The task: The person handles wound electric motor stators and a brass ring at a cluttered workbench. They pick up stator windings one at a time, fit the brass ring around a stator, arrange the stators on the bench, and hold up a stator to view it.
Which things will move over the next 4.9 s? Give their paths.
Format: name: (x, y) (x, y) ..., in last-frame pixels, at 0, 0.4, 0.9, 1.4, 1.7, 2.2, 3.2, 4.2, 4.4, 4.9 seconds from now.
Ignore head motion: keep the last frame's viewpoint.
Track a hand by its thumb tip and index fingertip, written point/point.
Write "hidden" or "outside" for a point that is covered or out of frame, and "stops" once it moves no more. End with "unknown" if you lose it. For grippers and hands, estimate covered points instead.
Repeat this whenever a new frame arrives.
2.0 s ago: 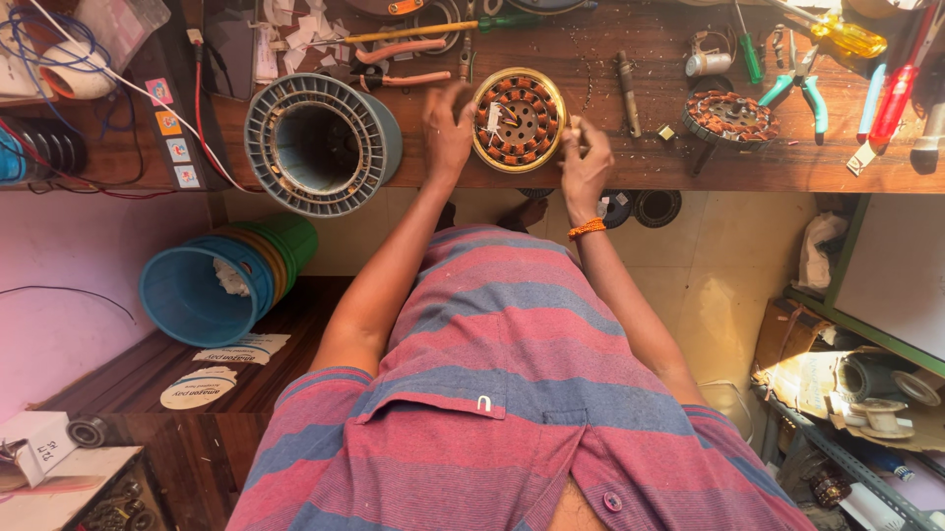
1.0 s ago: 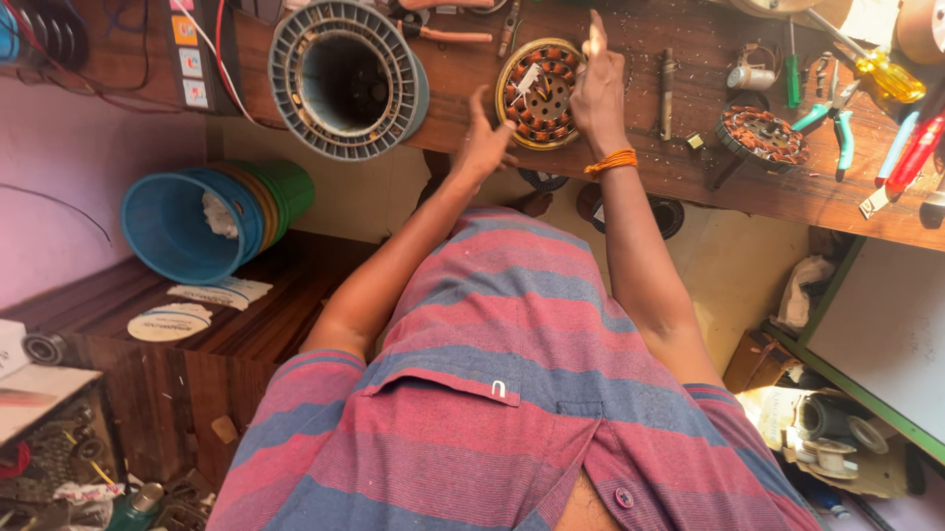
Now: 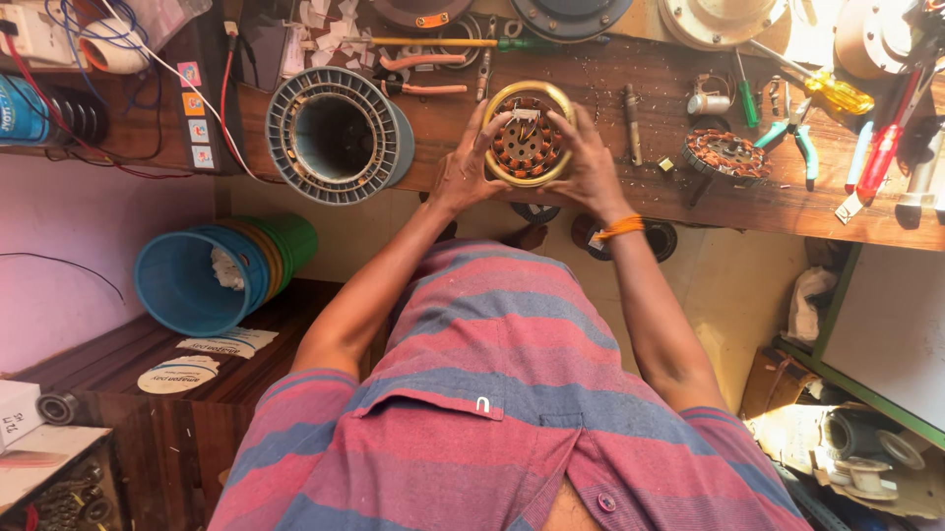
brass ring: (529, 133) (664, 190) (632, 249) (754, 245) (771, 201) (717, 198) (740, 214) (748, 222) (745, 211) (727, 191)
copper-wound stator: (526, 140) (521, 143) (491, 144) (521, 119) (491, 106) (509, 117) (534, 114) (539, 104) (539, 103) (530, 99)
left hand: (518, 190)/(510, 107) (522, 129)/(560, 96) (491, 176)/(543, 117) (462, 86)/(537, 82) (417, 87)/(510, 93) (509, 88)/(506, 80) (554, 153)/(567, 73) (559, 134)/(570, 54) (564, 135)/(567, 56) (476, 37)/outside
right hand: (533, 194)/(545, 111) (647, 256)/(617, 246) (632, 337)/(624, 306) (717, 323)/(689, 290) (741, 281)/(707, 252) (687, 276)/(691, 246) (702, 292)/(697, 264) (711, 290)/(711, 264) (709, 281)/(703, 258) (703, 259)/(691, 233)

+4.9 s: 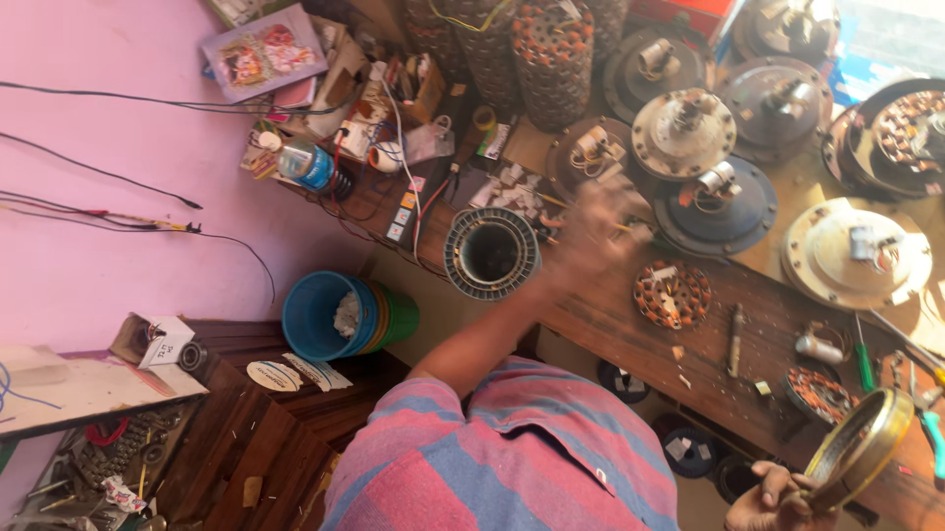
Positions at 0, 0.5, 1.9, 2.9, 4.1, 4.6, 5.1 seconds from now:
brass ring: (855, 450) (837, 396) (802, 320) (827, 332) (806, 334) (785, 355) (792, 388)
copper-wound stator: (554, 32) (554, 32) (554, 32) (554, 48) (460, 223) (493, 248) (492, 248)
left hand: (644, 235)/(640, 204) (505, 133)/(502, 127) (435, 15)/(430, 8) (541, 102)/(567, 8) (463, 272)/(439, 185) (512, 296)/(489, 212) (509, 293)/(494, 215)
right hand: (814, 509)/(805, 478) (787, 445)/(781, 423) (764, 377)/(760, 368) (784, 364)/(777, 344) (784, 396)/(772, 386) (769, 425)/(754, 407) (747, 449)/(744, 428)

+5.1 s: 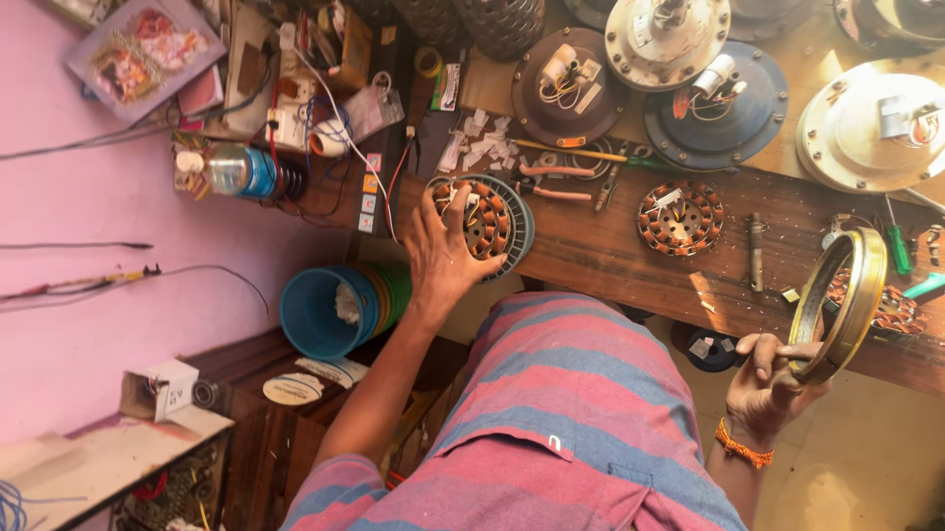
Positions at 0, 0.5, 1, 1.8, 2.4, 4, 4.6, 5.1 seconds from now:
brass ring: (837, 307) (837, 307) (857, 347) (876, 302) (924, 400) (844, 404) (870, 333) (887, 358)
copper-wound stator: hidden outside outside (496, 57) (675, 219) (685, 215) stops
copper-wound stator: hidden hidden hidden outside hidden hidden outside (527, 91)
left hand: (503, 262)/(464, 182) (515, 45)/outside outside (404, 67)/(508, 19) (675, 263)/(657, 168) unknown
right hand: (797, 385)/(786, 355) (790, 387)/(780, 355) (794, 411)/(782, 380) (834, 387)/(809, 355) (846, 475)/(837, 435) (785, 461)/(783, 429) (831, 390)/(811, 373) (839, 430)/(831, 399)

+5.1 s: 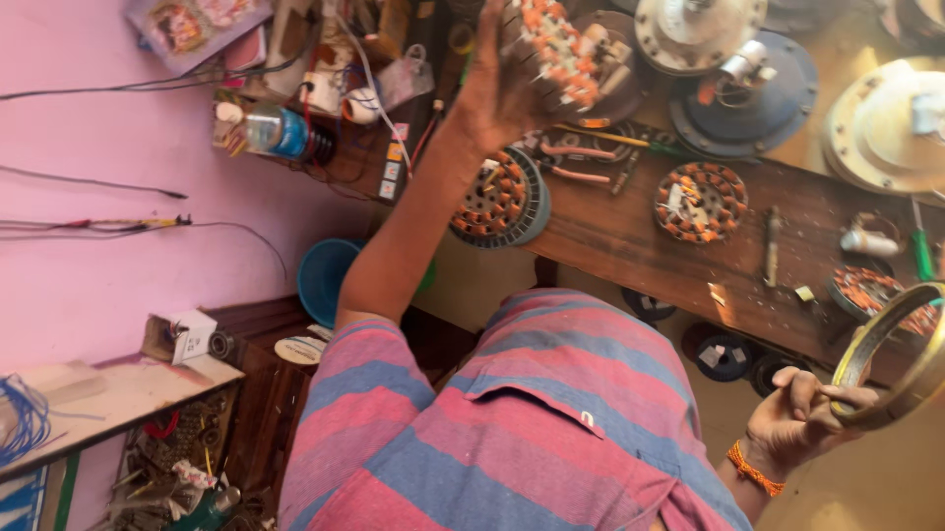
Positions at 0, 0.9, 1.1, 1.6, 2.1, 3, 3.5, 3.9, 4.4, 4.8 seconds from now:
brass ring: (895, 357) (886, 412) (884, 428) (929, 472) (913, 420) (871, 364) (902, 402) (941, 445) (850, 513) (904, 512)
copper-wound stator: (549, 56) (703, 198) (708, 192) (697, 201) stops
copper-wound stator: hidden outside outside outside outside outside (558, 28) (806, 397) (613, 312) (585, 291)
left hand: (485, 4)/(566, 19) (707, 250)/(730, 151) (719, 241)/(753, 149) (706, 245)/(756, 171) outside outside (480, 13)/outside (637, 220)/(776, 272) (543, 246)/(649, 269) (524, 259)/(589, 234)
right hand: (836, 425)/(833, 397) (818, 474)/(837, 441) (815, 475)/(830, 460) (871, 487)/(891, 483) (847, 457)/(885, 443) (817, 431)/(792, 403) (833, 458)/(827, 426) (811, 499)/(811, 469) outside/(781, 518) outside/(797, 525)

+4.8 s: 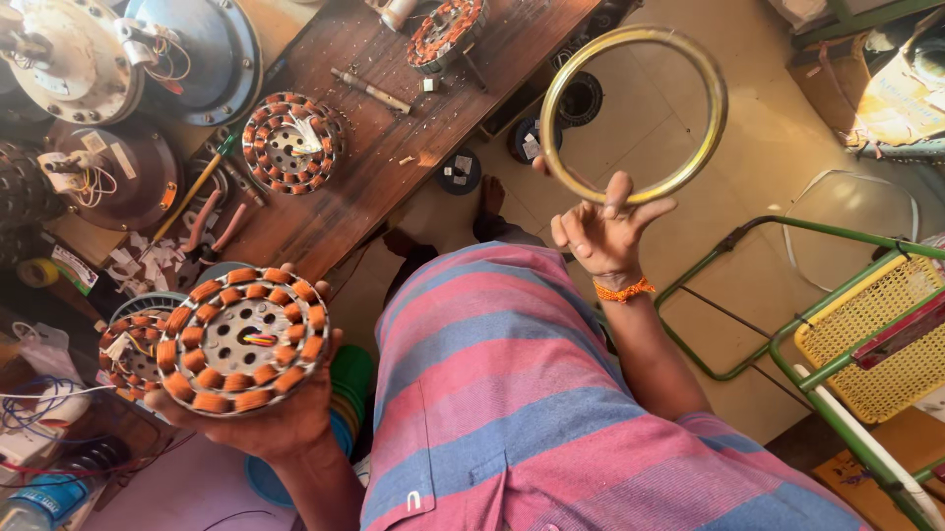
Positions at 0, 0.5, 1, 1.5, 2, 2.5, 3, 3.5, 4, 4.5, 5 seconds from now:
brass ring: (633, 117) (573, 158) (620, 97) (615, 125) (642, 124) (450, 180) (366, 211) (357, 198) (364, 191) stops
copper-wound stator: (292, 143) (292, 143) (292, 143) (302, 138) (329, 87) (324, 77) stops
copper-wound stator: (242, 341) (313, 281) (298, 232) (285, 238) stops
left hand: (154, 402)/(219, 287) (359, 284)/(289, 243) (374, 225)/(293, 195) (309, 133)/(235, 144) (294, 91)/(293, 118) (408, 239)/(398, 209) (348, 231)/(339, 237) (337, 208)/(325, 217) (338, 199)/(325, 203) stops
right hand: (677, 195)/(615, 213) (586, 246)/(569, 216) (619, 211)/(604, 173) (615, 224)/(605, 191) (635, 216)/(629, 197) (504, 204)/(494, 215) (391, 225)/(382, 188) (373, 192)/(361, 149) (380, 178)/(361, 141) stops

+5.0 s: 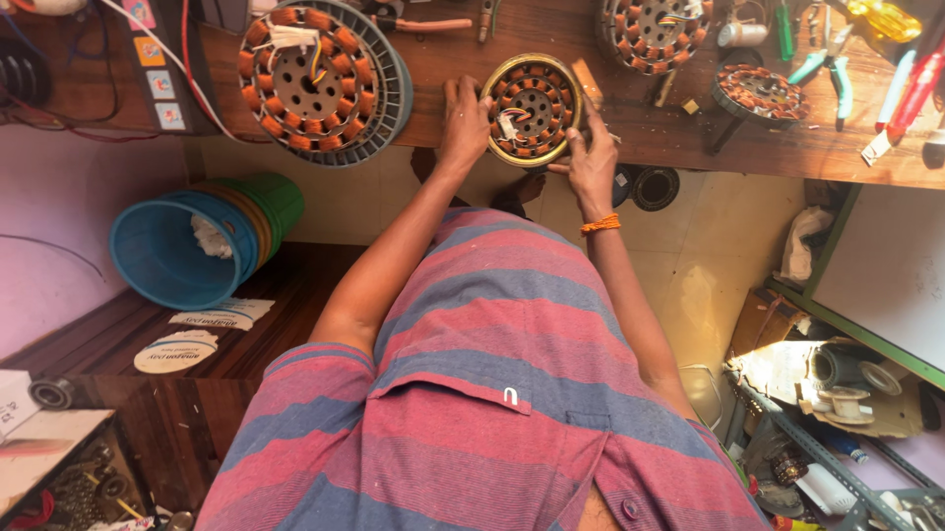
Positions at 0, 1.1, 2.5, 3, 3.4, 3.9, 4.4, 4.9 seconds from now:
brass ring: (530, 111) (527, 112) (531, 99) (531, 97) (530, 101) (601, 73) (687, 174) (714, 211)
copper-wound stator: (530, 112) (530, 112) (530, 112) (530, 112) (530, 112) (530, 112) (537, 96) (612, 117)
left hand: (492, 90)/(480, 79) (485, 117)/(480, 138) (503, 153)/(496, 56) (504, 146)/(500, 44) (501, 149)/(498, 49) (542, 113)/outside (534, 149)/(561, 53) (602, 157)/(621, 91)
right hand: (567, 122)/(581, 79) (577, 68)/(582, 61) (539, 161)/(559, 54) (533, 162)/(561, 50) (533, 166)/(563, 55) (591, 148)/(608, 124) (671, 246)/(666, 222) (693, 269)/(693, 253)

